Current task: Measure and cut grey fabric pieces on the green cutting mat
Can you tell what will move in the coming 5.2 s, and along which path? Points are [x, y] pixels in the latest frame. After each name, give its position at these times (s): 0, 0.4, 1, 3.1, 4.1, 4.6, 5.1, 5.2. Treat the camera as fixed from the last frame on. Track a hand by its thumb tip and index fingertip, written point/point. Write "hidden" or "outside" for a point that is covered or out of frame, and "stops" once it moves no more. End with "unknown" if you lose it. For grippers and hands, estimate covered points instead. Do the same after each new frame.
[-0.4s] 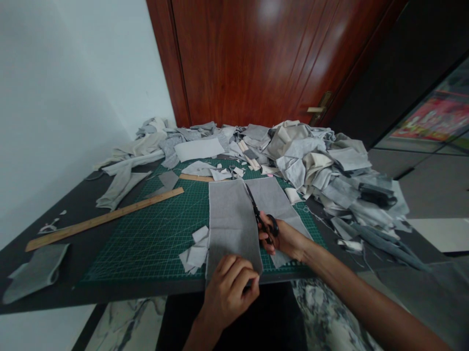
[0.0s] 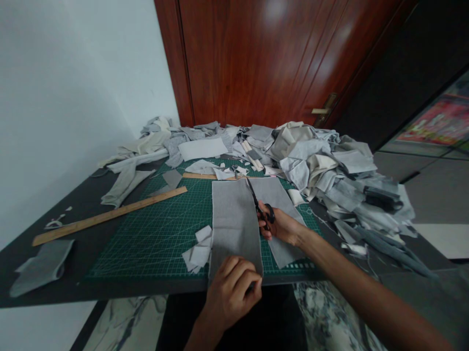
black scissors: [259, 208] [258, 209] [259, 209] [309, 201] [299, 205] [270, 182] [275, 168] [273, 171]
narrower grey fabric piece: [235, 226] [235, 228] [235, 227] [228, 217] [202, 205] [194, 201] [209, 182] [209, 182]
wider grey fabric piece: [278, 210] [278, 210] [278, 210] [278, 210] [251, 217] [243, 220] [208, 217] [208, 216]
left hand: [256, 276]/[258, 285] [256, 275]/[258, 285] [256, 275]/[258, 283] [231, 248]/[238, 235] [236, 243]/[234, 225] [218, 240]/[222, 222] [169, 209]/[171, 194] [175, 208]/[179, 196]
right hand: [257, 201]/[258, 218] [256, 202]/[258, 217] [256, 205]/[261, 218] [301, 217]/[305, 221] [289, 232]/[294, 231] [273, 199]/[276, 194] [272, 184]/[275, 179] [271, 185]/[275, 181]

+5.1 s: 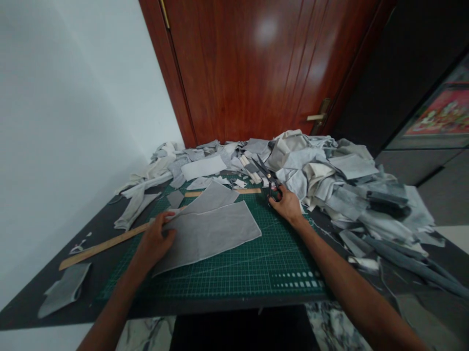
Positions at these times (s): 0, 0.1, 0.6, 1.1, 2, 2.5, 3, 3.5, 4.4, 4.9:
black scissors: [269, 181] [267, 184] [263, 188] stops
narrower grey fabric piece: [208, 200] [209, 200] [245, 213] [246, 210] [237, 209] [240, 200] [234, 200] [234, 199] [231, 216] [232, 198]
wider grey fabric piece: [207, 235] [208, 234] [248, 256] [232, 250] [231, 251] [234, 228] [226, 230] [223, 228] [231, 244] [228, 237]
left hand: [171, 230]/[173, 216] [178, 228]/[181, 216] [220, 229]/[233, 225] [205, 216]/[210, 215] [213, 214]/[199, 219] [216, 214]/[222, 206] [205, 212]/[212, 203] [206, 209]/[207, 204] [221, 220]/[222, 223] [223, 222]/[226, 220]
right hand: [269, 196]/[273, 191] [269, 198]/[273, 192] [266, 201]/[269, 196] [272, 201]/[272, 192] [265, 238]/[268, 238] [263, 203]/[264, 204] [266, 205]/[263, 204] [256, 209]/[260, 206] [243, 215]/[243, 212] [257, 185]/[259, 186]

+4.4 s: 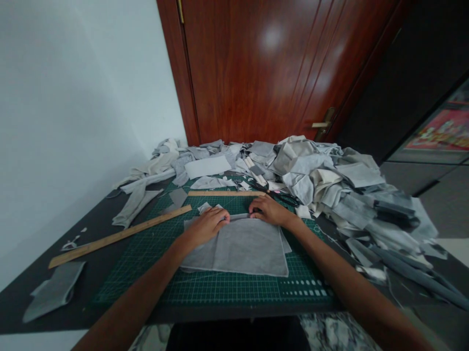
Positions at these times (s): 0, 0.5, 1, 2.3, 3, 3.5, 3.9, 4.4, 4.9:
narrower grey fabric piece: [239, 217] [238, 200] [247, 203] [223, 207] [220, 195] stops
wider grey fabric piece: [236, 247] [233, 239] [236, 256] [235, 257] [229, 260] [230, 259] [229, 253] [232, 247] [232, 247]
left hand: [228, 221]/[228, 225] [229, 223]/[232, 221] [233, 224]/[233, 229] [226, 224]/[229, 225] [222, 217]/[229, 209] [231, 232]/[234, 229] [231, 226]/[226, 229] [211, 204]/[214, 203] [221, 219]/[226, 215]
right hand: [249, 217]/[249, 215] [263, 188]/[265, 189] [269, 206]/[263, 205] [257, 234]/[262, 228] [255, 224]/[250, 215] [277, 202]/[276, 196] [257, 226]/[257, 225] [279, 205]/[273, 209] [284, 189]/[288, 204]

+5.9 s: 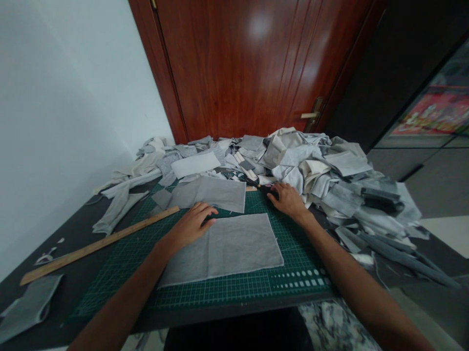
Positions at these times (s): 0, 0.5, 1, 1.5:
long wooden ruler: [105, 242] [105, 242] [105, 241] [126, 237]
left hand: [214, 219]/[216, 217] [175, 213]/[173, 204] [152, 220]/[153, 218] [174, 217]/[177, 213]
right hand: [268, 194]/[271, 190] [270, 197]/[271, 194] [271, 203]/[272, 194] [276, 203]/[274, 194]

